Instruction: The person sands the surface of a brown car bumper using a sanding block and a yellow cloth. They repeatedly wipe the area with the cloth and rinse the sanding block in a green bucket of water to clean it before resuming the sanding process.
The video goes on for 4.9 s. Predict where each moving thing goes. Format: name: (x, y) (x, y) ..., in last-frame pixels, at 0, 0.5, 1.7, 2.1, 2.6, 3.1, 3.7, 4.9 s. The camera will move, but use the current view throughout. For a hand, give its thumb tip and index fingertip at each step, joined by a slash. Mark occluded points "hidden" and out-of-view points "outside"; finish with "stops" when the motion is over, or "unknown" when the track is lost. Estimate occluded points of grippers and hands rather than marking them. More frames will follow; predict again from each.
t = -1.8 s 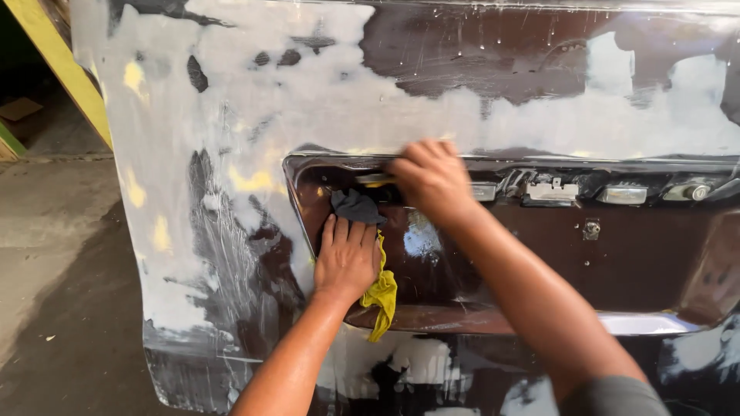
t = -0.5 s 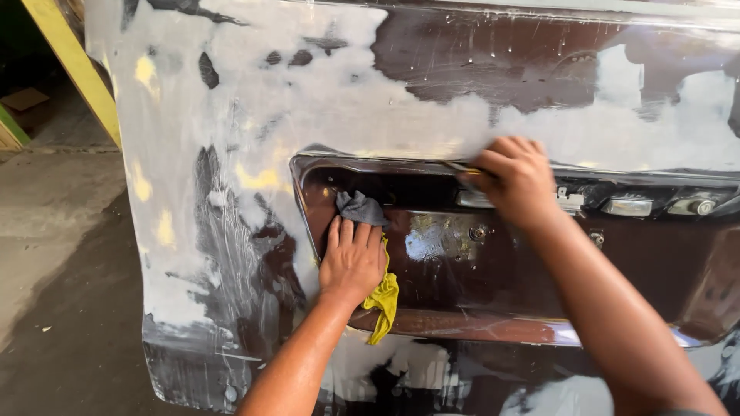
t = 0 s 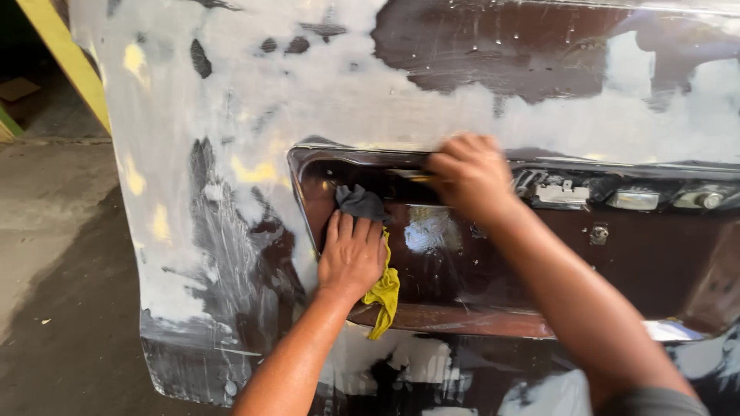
sanding block with sandpaper: (416, 177) (391, 176) (443, 184) (340, 171) (356, 177) (347, 177) (357, 195) (398, 182)
yellow and grey cloth: (376, 250) (378, 252) (375, 250) (379, 261) (377, 262) (377, 259) (382, 263) (381, 267)
left hand: (385, 242)/(376, 223) (384, 242)/(376, 223) (384, 239)/(370, 219) (387, 245)/(375, 241) (383, 248)/(375, 244) (384, 249)/(376, 243) (383, 254)/(376, 250) (385, 255)/(377, 251)
right hand: (432, 176)/(435, 169) (410, 184)/(406, 169) (443, 188)/(450, 180) (365, 177)/(360, 164) (383, 182)/(380, 172) (373, 178)/(366, 170) (376, 198)/(373, 191) (407, 184)/(412, 179)

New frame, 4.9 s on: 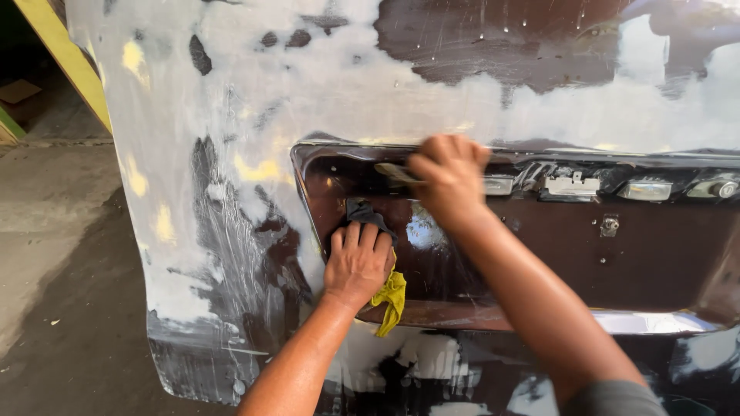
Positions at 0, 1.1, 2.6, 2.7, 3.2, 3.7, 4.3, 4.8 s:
sanding block with sandpaper: (399, 173) (375, 169) (423, 177) (376, 172) (374, 160) (394, 182) (370, 173) (382, 172)
yellow and grey cloth: (385, 261) (381, 260) (375, 260) (374, 261) (375, 258) (379, 261) (385, 253) (329, 239)
left hand: (388, 249)/(380, 245) (386, 246)/(377, 243) (380, 244)/(372, 239) (382, 245)/(374, 240) (381, 245)/(374, 240) (383, 245)/(377, 240) (390, 243)/(387, 233) (341, 214)/(331, 213)
right hand: (409, 175)/(414, 170) (395, 179)/(387, 166) (413, 177)/(433, 176) (377, 171)/(396, 168) (366, 167)/(386, 155) (416, 188)/(410, 179) (387, 176)/(387, 171) (368, 170)/(389, 168)

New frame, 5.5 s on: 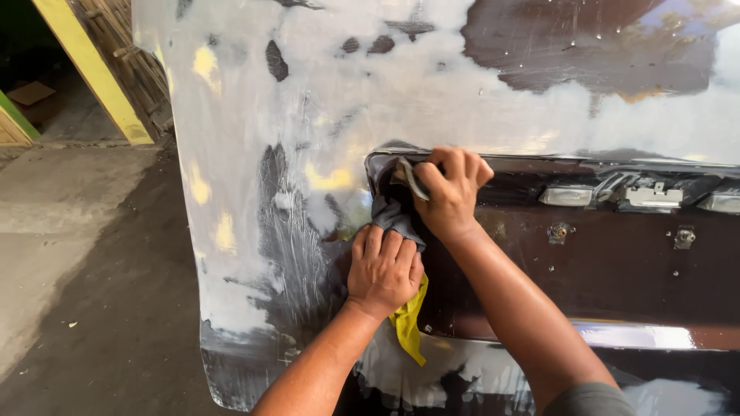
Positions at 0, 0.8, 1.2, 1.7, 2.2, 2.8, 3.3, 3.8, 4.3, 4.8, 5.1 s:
sanding block with sandpaper: (412, 178) (411, 174) (397, 159) (407, 182) (423, 213) (503, 258) (493, 265) (497, 259) (495, 261) (433, 182) (425, 191)
yellow and grey cloth: (405, 268) (403, 269) (403, 268) (405, 270) (408, 273) (458, 323) (475, 335) (472, 330) (471, 333) (488, 288) (484, 279)
left hand: (415, 251)/(404, 249) (415, 254)/(404, 249) (415, 254)/(404, 250) (416, 257)/(403, 252) (417, 260)/(407, 257) (479, 313)/(472, 294) (477, 310)/(481, 282) (477, 300)/(499, 257) (479, 288)/(493, 259) (427, 216)/(434, 188) (422, 223)/(426, 198)
right hand: (406, 176)/(418, 174) (406, 170)/(421, 169) (418, 165)/(412, 159) (401, 181)/(417, 180) (425, 217)/(430, 213) (490, 260)/(488, 255) (488, 263)/(486, 261) (492, 272)/(481, 263) (476, 293)/(477, 254) (474, 258)/(485, 235) (480, 246)/(490, 228)

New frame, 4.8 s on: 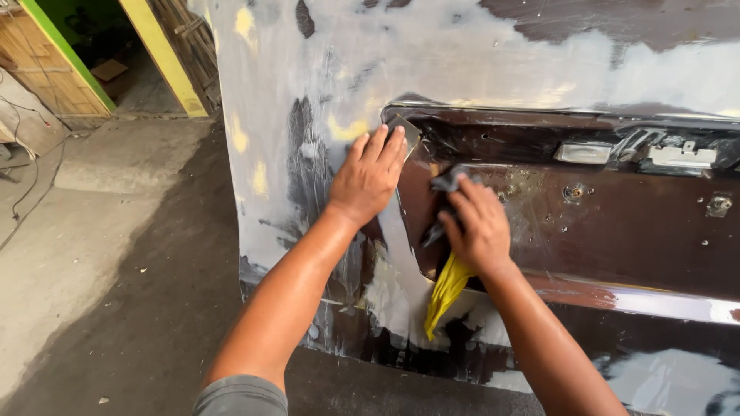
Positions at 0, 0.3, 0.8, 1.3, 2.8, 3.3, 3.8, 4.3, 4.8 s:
sanding block with sandpaper: (402, 136) (396, 145) (417, 182) (395, 147) (418, 196) (399, 135) (425, 191) (402, 155) (398, 150)
left hand: (394, 169)/(403, 142) (391, 177)/(398, 152) (409, 200)/(410, 177) (394, 176)/(397, 153) (405, 212)/(412, 192) (388, 174)/(398, 147) (413, 204)/(421, 178) (390, 179)/(402, 159) (387, 180)/(397, 153)
right hand: (442, 214)/(453, 192) (450, 203)/(460, 186) (446, 207)/(456, 188) (449, 210)/(460, 190) (450, 209)/(460, 189) (454, 210)/(462, 191) (454, 211)/(460, 187) (456, 211)/(463, 191) (459, 215)/(460, 193)

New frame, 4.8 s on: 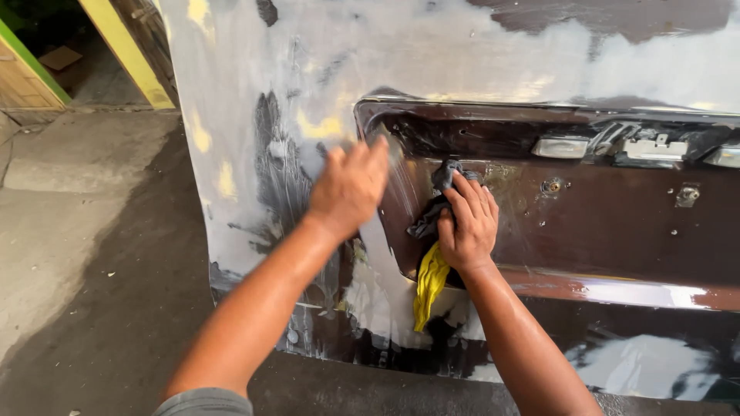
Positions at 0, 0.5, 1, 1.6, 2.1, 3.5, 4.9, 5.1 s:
sanding block with sandpaper: (384, 144) (397, 223) (402, 251) (384, 150) (397, 171) (418, 267) (436, 318) (414, 262)
yellow and grey cloth: (438, 236) (434, 234) (431, 239) (431, 242) (483, 238) (363, 141) (429, 268) (515, 271)
left hand: (373, 175)/(383, 148) (393, 252)/(399, 230) (396, 269)/(401, 249) (386, 180)/(389, 160) (400, 208)/(407, 179) (406, 293)/(419, 273) (422, 333)/(430, 313) (401, 286)/(408, 263)
right hand: (447, 212)/(448, 189) (442, 210)/(442, 186) (440, 213)/(440, 191) (443, 211)/(445, 199) (500, 201)/(505, 194) (356, 152)/(361, 128) (440, 295)/(420, 275) (525, 289)/(518, 258)

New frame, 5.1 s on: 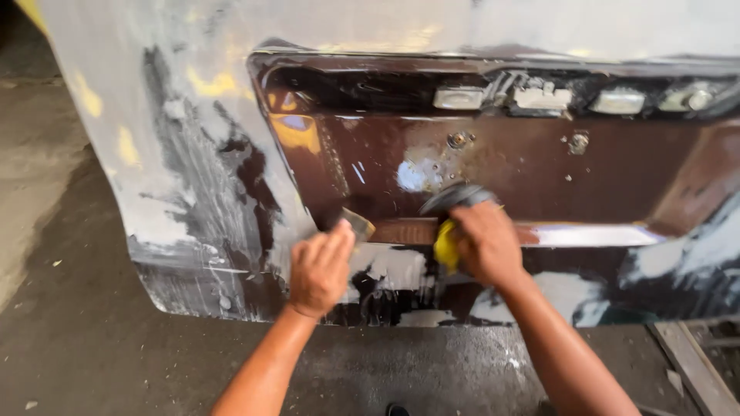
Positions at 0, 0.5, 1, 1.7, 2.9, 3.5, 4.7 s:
sanding block with sandpaper: (355, 226) (366, 228) (524, 244) outside outside outside outside
yellow and grey cloth: (453, 225) (448, 143) (591, 263) outside outside outside outside
left hand: (344, 252)/(349, 229) (366, 253)/(366, 228) (514, 267)/(527, 244) outside outside outside outside
right hand: (463, 242)/(456, 212) (420, 152)/(459, 114) (592, 271)/(599, 252) outside outside outside outside

